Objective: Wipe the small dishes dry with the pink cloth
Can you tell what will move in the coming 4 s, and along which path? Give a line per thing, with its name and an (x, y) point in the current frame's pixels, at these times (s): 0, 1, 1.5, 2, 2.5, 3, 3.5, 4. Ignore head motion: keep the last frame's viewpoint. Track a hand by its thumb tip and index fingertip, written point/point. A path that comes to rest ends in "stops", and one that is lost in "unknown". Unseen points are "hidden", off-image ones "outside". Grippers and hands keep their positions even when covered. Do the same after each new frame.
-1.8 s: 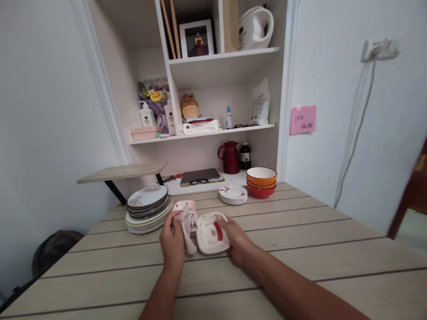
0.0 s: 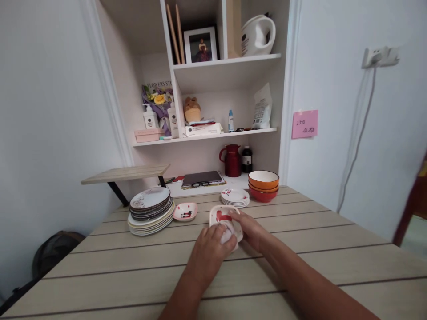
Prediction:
small square white dish with red motif: (225, 225) (217, 225) (232, 236) (215, 226) (226, 227) (222, 225) (223, 220) (223, 225)
pale pink cloth: (225, 233) (220, 231) (229, 242) (218, 230) (225, 233) (222, 232) (222, 226) (220, 229)
left hand: (229, 245)/(235, 238) (222, 238)/(230, 229) (231, 249)/(237, 243) (220, 238)/(228, 229) (226, 244)/(234, 236) (222, 240)/(223, 220) (220, 240)/(229, 223) (210, 236)/(219, 220)
right hand: (226, 213)/(224, 212) (220, 215)/(217, 213) (231, 222)/(225, 222) (219, 215)/(216, 214) (227, 214)/(222, 215) (223, 212)/(219, 214) (226, 210)/(221, 213) (223, 212)/(219, 214)

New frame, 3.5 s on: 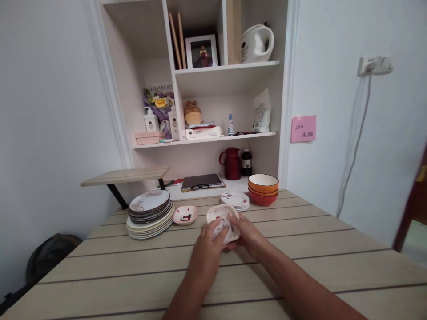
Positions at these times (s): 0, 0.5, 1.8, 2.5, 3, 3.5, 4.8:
small square white dish with red motif: (223, 224) (223, 229) (217, 232) (210, 237) stops
pale pink cloth: (222, 230) (220, 233) (215, 234) (207, 231) (207, 232) (207, 230) (206, 228)
left hand: (220, 244)/(229, 227) (210, 241)/(219, 224) (206, 246)/(215, 232) (195, 244)/(203, 227) (198, 244)/(208, 228) (199, 245)/(207, 227) (197, 238)/(197, 226)
right hand: (226, 214)/(221, 217) (223, 216)/(219, 218) (219, 218)/(214, 222) (212, 222)/(207, 226) stops

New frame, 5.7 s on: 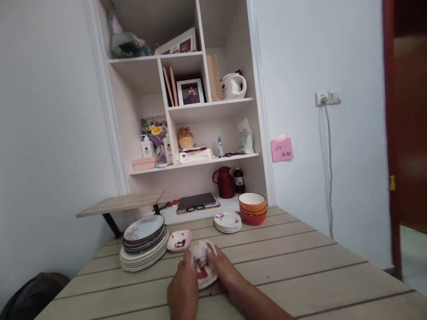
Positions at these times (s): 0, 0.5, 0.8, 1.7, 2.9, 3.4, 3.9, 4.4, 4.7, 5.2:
small square white dish with red motif: (204, 265) (205, 265) (204, 265) (205, 265) (209, 257) (205, 263) stops
pale pink cloth: (199, 253) (200, 254) (200, 254) (200, 254) (205, 252) (205, 262) (205, 264) (202, 260) stops
left hand: (192, 264)/(189, 253) (192, 263)/(190, 251) (191, 264)/(189, 253) (191, 267)/(191, 253) (196, 267)/(198, 249) (205, 271)/(206, 252) (206, 278)/(215, 266) (200, 275)/(207, 267) (197, 272)/(206, 268) (197, 276)/(203, 268)
right hand: (205, 247)/(202, 248) (205, 248)/(202, 249) (204, 248)/(201, 249) (204, 248)/(201, 250) (214, 241)/(207, 247) (211, 244)/(202, 251) stops

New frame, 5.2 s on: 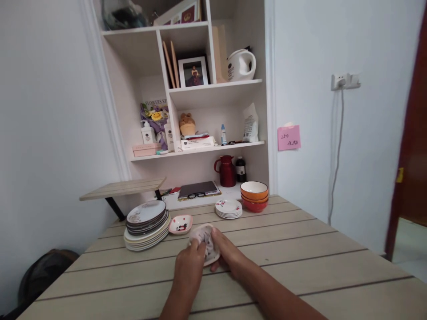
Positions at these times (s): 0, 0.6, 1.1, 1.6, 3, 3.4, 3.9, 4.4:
pale pink cloth: (204, 242) (205, 243) (208, 253) (202, 243) (199, 243) (203, 245) (202, 247) (200, 245)
left hand: (197, 257)/(203, 250) (200, 251)/(209, 235) (203, 259)/(208, 255) (199, 250)/(202, 247) (192, 251)/(197, 244) (197, 253)/(202, 248) stops
right hand: (211, 228)/(202, 237) (210, 230)/(201, 238) (210, 230)/(201, 241) (210, 229)/(201, 239) (206, 232)/(198, 240) (208, 230)/(200, 241) (206, 233)/(198, 242) (205, 235)/(197, 241)

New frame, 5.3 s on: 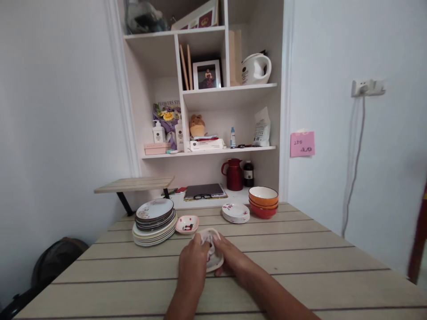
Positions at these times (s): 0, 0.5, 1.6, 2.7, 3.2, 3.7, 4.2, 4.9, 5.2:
left hand: (204, 249)/(209, 249) (200, 260)/(211, 254) (200, 248)/(205, 243) (202, 254)/(210, 252) (198, 250)/(207, 243) (203, 258)/(210, 251) (204, 248)/(209, 245) (207, 265)/(216, 260) (206, 260)/(215, 249)

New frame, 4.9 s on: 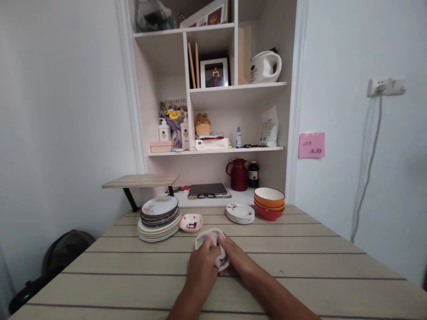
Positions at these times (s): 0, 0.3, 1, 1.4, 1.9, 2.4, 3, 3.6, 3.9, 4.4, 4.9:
pale pink cloth: (216, 249) (216, 247) (216, 246) (210, 242) (216, 247) (215, 245) (213, 240) (217, 244) (216, 241) (220, 247) (218, 244)
left hand: (211, 263)/(220, 259) (210, 258)/(219, 248) (212, 264)/(220, 258) (205, 249)/(211, 243) (211, 261)/(220, 261) (211, 257)/(218, 248) (204, 248)/(211, 240) (216, 262)/(223, 258) (215, 251)/(219, 253) (217, 263)/(225, 260) (213, 254)/(219, 253)
right hand: (218, 235)/(210, 243) (217, 235)/(209, 241) (220, 233)/(211, 246) (219, 234)/(209, 240) (219, 233)/(211, 243) (218, 233)/(211, 242) (221, 232)/(211, 240) (222, 233)/(213, 234) (222, 233)/(214, 232) (222, 233)/(215, 241) (222, 232)/(214, 241)

